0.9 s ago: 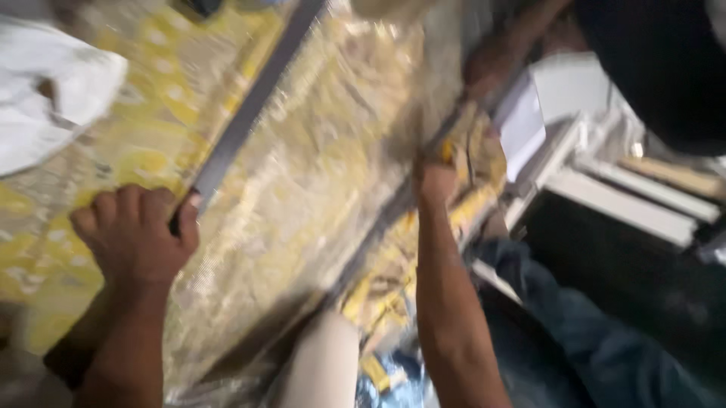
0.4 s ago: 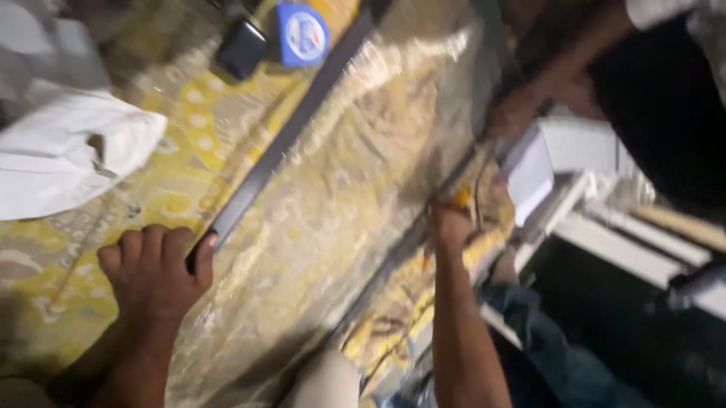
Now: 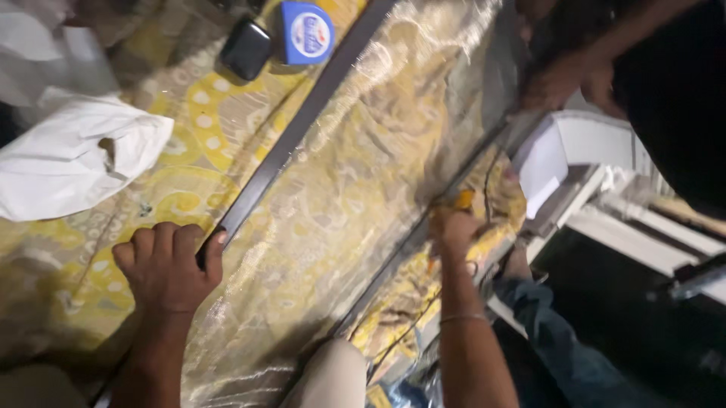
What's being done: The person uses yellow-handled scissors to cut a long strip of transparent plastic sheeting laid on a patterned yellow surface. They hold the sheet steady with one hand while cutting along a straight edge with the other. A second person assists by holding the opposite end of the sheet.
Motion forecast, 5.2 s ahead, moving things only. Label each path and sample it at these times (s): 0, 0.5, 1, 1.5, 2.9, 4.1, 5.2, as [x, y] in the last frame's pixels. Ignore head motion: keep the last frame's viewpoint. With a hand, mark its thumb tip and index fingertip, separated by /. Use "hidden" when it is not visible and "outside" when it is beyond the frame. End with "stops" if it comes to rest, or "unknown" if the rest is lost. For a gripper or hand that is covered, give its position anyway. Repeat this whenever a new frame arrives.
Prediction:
yellow-handled scissors: [462, 201] [444, 205] [425, 247] [458, 208] [459, 240] [397, 267] [474, 184]
left hand: [214, 233]/[192, 238] [213, 232]/[190, 235] [214, 234]/[189, 238] [215, 236]/[194, 244] [214, 241]/[192, 251] [302, 96]/[288, 99] [320, 94]/[300, 99]
right hand: [435, 208]/[441, 212] [430, 190]/[438, 197] [411, 245]/[429, 250] [453, 197]/[469, 211] [447, 244]/[442, 245] [392, 265]/[407, 264] [471, 179]/[485, 189]

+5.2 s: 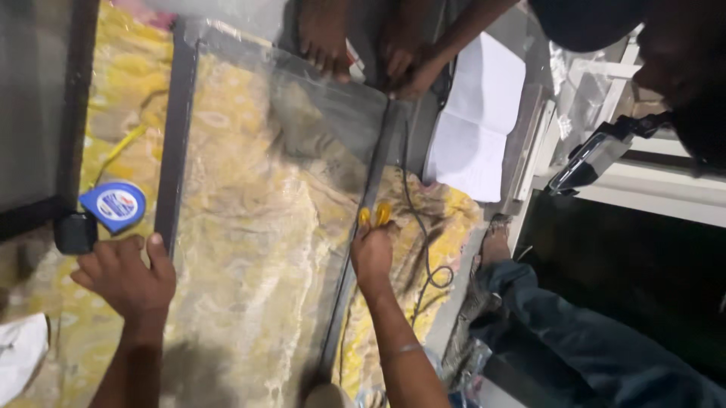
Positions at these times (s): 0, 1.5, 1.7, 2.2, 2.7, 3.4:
yellow-handled scissors: [373, 216] [394, 103] [401, 103] [389, 167] [403, 109] [351, 319]
right hand: [365, 216]/[389, 215] [385, 120]/[408, 117] [391, 112]/[413, 116] [375, 176]/[392, 175] [392, 114]/[418, 112] [337, 323]/[352, 327]

